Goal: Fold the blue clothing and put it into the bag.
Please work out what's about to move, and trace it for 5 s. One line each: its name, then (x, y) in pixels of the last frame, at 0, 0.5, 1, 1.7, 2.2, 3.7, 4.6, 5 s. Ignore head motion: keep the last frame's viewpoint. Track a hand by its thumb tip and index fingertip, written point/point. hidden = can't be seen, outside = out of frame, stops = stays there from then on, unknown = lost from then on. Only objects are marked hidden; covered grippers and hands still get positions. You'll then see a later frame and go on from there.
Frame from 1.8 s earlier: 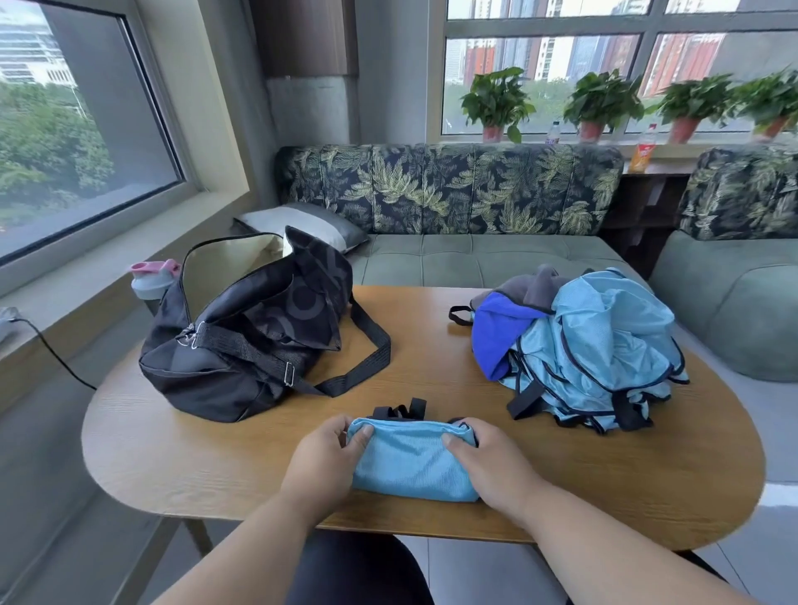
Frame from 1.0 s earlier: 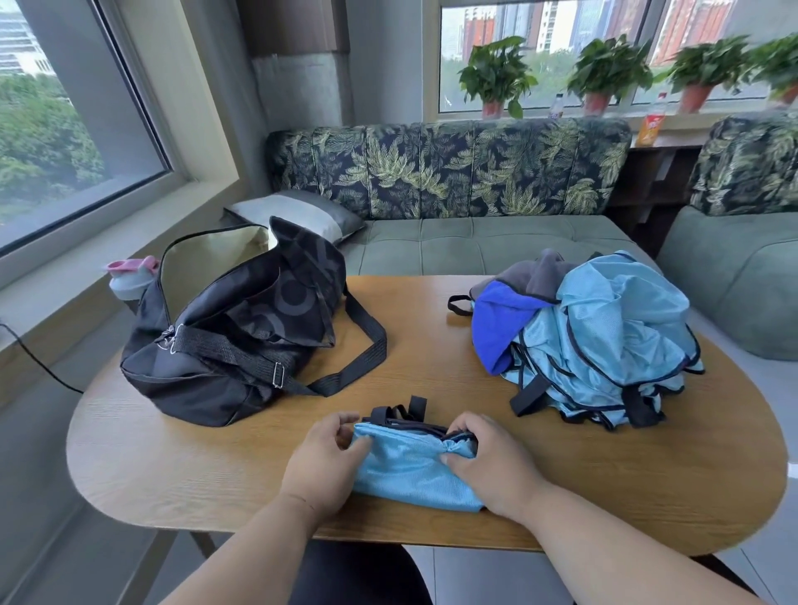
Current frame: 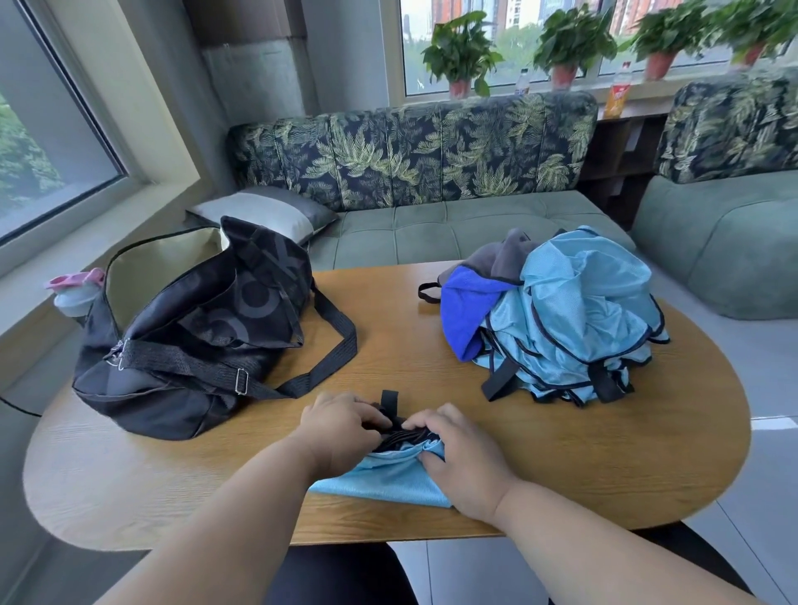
folded light blue vest: (387, 470) (385, 467) (386, 468) (394, 463) (394, 438) (378, 451) (403, 431) (416, 361)
black duffel bag: (196, 333) (196, 333) (196, 333) (196, 333) (196, 333) (193, 331) (241, 353) (270, 377)
left hand: (376, 428)/(395, 420) (370, 413)/(369, 413) (394, 405)/(381, 427) (395, 396)/(392, 406) (369, 356)/(351, 336) (234, 380)/(221, 369) (272, 415)/(274, 399) (296, 411)/(312, 411)
right hand: (422, 452)/(404, 429) (420, 447)/(410, 428) (421, 448)/(405, 429) (420, 446)/(410, 433) (426, 427)/(421, 422) (389, 447)/(393, 438) (409, 426)/(405, 413) (423, 364)/(421, 344)

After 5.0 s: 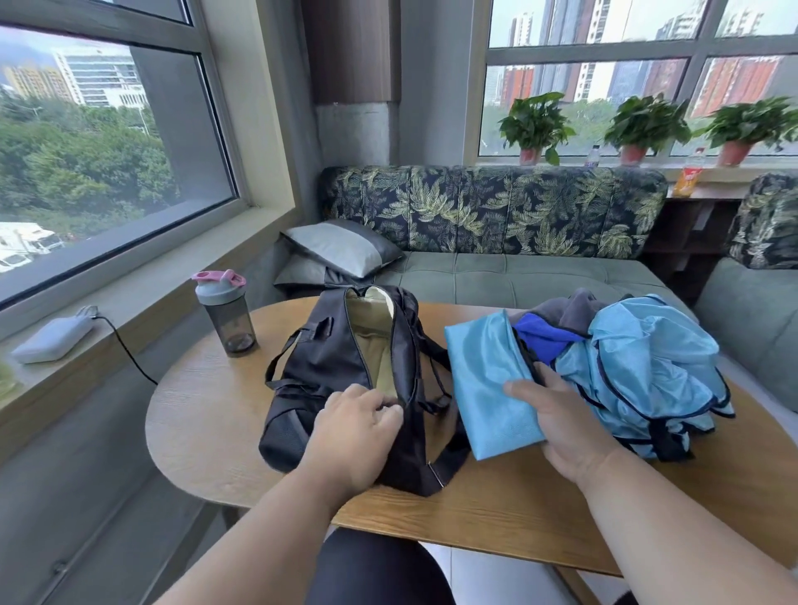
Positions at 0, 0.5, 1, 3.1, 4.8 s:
folded light blue vest: (494, 384) (430, 363) (409, 353) (303, 342) (312, 352)
black duffel bag: (355, 380) (354, 387) (349, 388) (333, 380) (338, 385)
left hand: (394, 406)/(400, 411) (367, 404)/(344, 401) (345, 405)/(345, 414) (286, 369)/(281, 389) (266, 368)/(263, 386)
right hand: (502, 387)/(499, 371) (452, 369)/(448, 345) (430, 360)/(433, 342) (329, 351)/(339, 309) (329, 327)/(322, 333)

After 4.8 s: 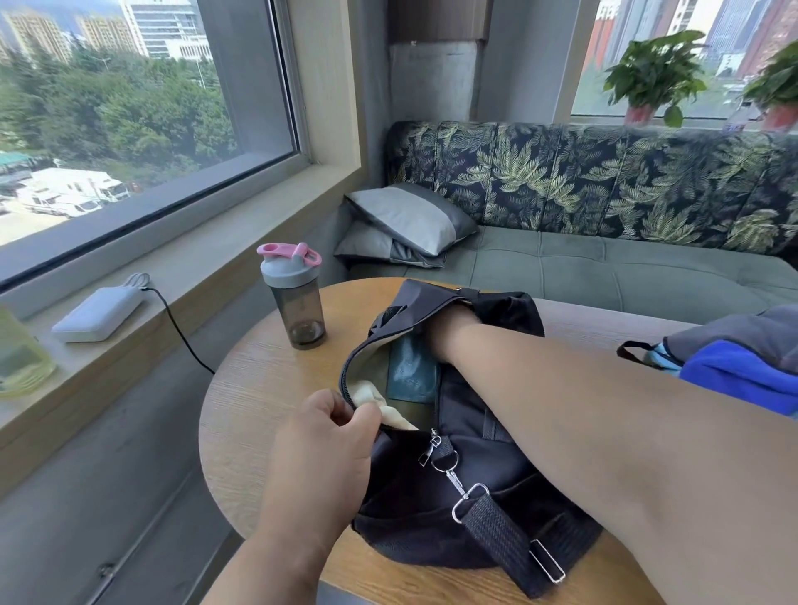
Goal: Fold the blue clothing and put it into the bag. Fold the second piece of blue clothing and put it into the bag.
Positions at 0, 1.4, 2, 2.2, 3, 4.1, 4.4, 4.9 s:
folded light blue vest: (413, 369) (507, 391) (507, 391) (516, 366) (517, 380) hidden hidden (454, 365)
black duffel bag: (459, 430) (483, 443) (498, 452) (495, 439) (492, 445) (448, 410) stops
left hand: (366, 405)/(360, 429) (382, 392)/(382, 419) (482, 390)/(486, 389) (497, 391)/(491, 392) (506, 370)/(520, 373) outside outside outside
right hand: (425, 329)/(416, 336) (637, 365)/(603, 360) (657, 390)/(646, 400) (673, 395)/(650, 398) (674, 414)/(631, 347) outside outside outside

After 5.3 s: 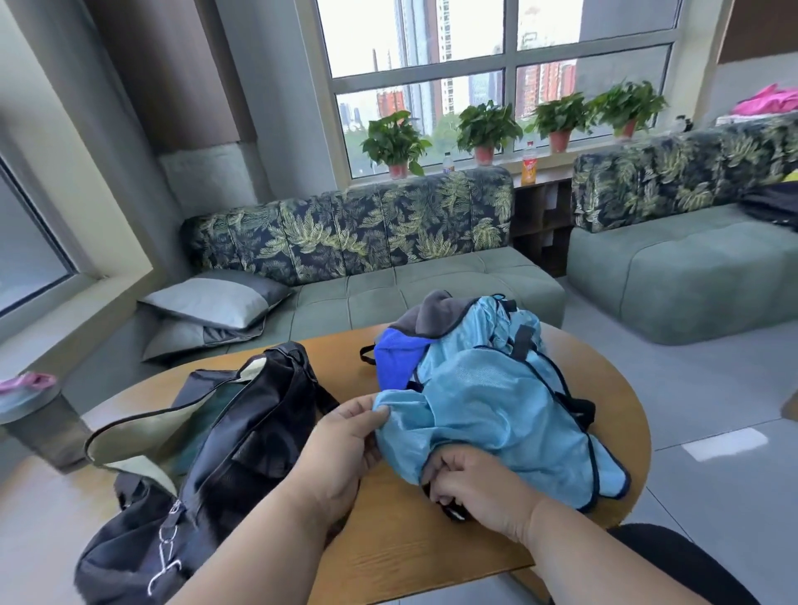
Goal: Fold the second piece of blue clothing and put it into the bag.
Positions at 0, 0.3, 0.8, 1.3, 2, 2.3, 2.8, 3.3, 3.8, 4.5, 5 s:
light blue vest with black trim: (499, 422) (425, 444) (406, 473) (403, 500) (438, 493) (439, 488) (419, 515) (412, 524) (413, 526) (426, 518) (434, 516)
left hand: (386, 413)/(401, 407) (304, 393)/(314, 386) (295, 419)/(302, 415) (329, 470)/(324, 471) (372, 490)/(371, 502) (387, 499)/(389, 498) (347, 499)/(375, 487) (310, 436)/(371, 477) (357, 515)/(372, 495) (324, 470)/(318, 500) (386, 466)/(347, 498)
right hand: (433, 492)/(425, 490) (450, 478)/(445, 486) (438, 488)/(431, 473) (421, 473)/(444, 426) (415, 501)/(427, 510) (397, 524)/(417, 527) (452, 442)/(458, 447) (424, 478)/(444, 491) (416, 456)/(423, 441) (471, 434)/(445, 425) (468, 453)/(435, 441)

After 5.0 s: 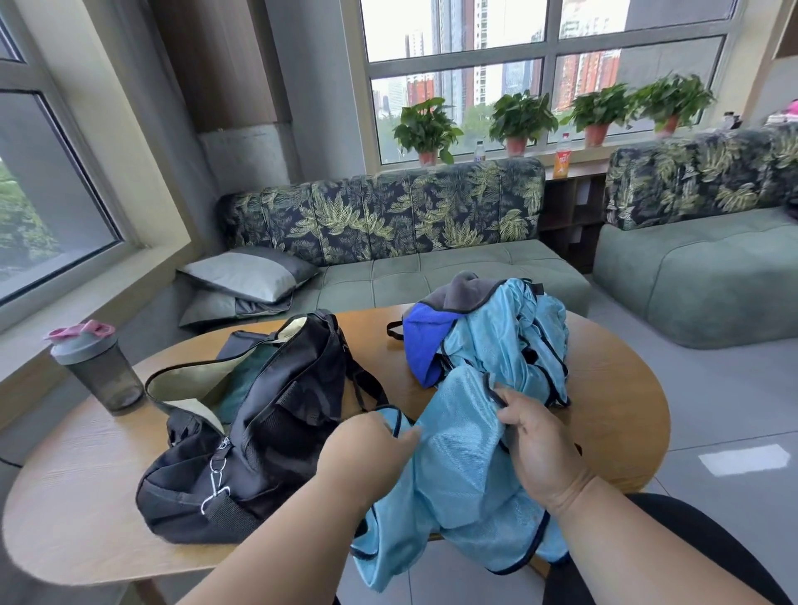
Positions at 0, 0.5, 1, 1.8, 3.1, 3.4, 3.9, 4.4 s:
light blue vest with black trim: (455, 474) (431, 437) (424, 454) (431, 483) (452, 492) (453, 496) stops
left hand: (415, 423)/(377, 449) (319, 350)/(316, 359) (309, 363)/(342, 356) (357, 357)/(371, 410) (390, 491)/(356, 445) (380, 474)/(373, 474) (386, 433)/(382, 449) (382, 463)/(385, 473)
right hand: (495, 412)/(463, 400) (522, 389)/(510, 380) (524, 408)/(531, 419) (473, 410)/(474, 423) (523, 380)/(508, 365) (516, 420)/(489, 387) (494, 397)/(487, 395) (512, 416)/(485, 385)

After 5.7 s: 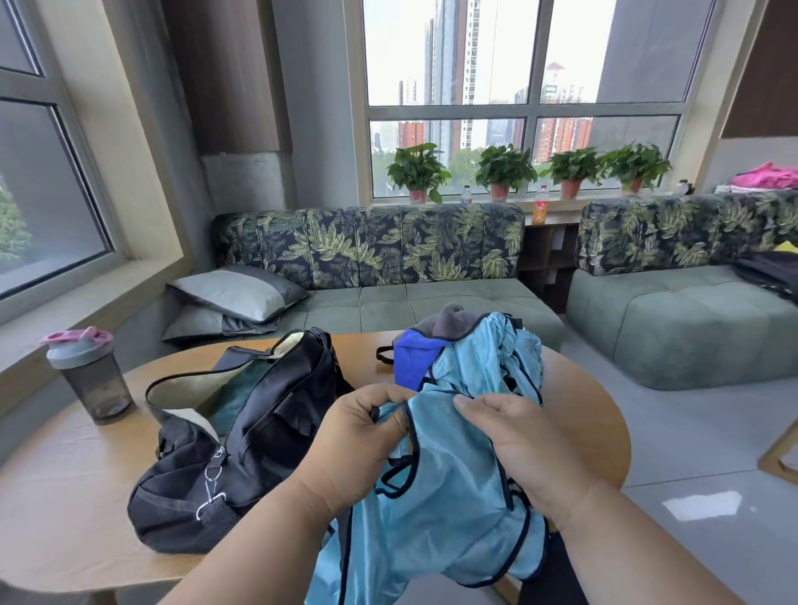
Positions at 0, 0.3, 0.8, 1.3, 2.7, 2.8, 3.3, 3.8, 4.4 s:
light blue vest with black trim: (436, 499) (438, 499) (442, 502) (449, 507) (409, 357) (409, 330) (399, 357) (399, 389) (397, 409)
left hand: (423, 402)/(432, 408) (417, 403)/(427, 402) (400, 420)/(424, 416) (417, 428)/(439, 420) (241, 180)/(241, 164) (221, 155)/(219, 143) (221, 186)/(232, 184) (240, 216)/(248, 231) (239, 246)/(238, 261)
right hand: (453, 391)/(449, 419) (475, 402)/(442, 407) (481, 386)/(465, 415) (460, 403)/(449, 423) (613, 158)/(586, 157) (628, 126)/(602, 128) (591, 154)/(577, 157) (586, 197)/(579, 210) (560, 249)/(546, 245)

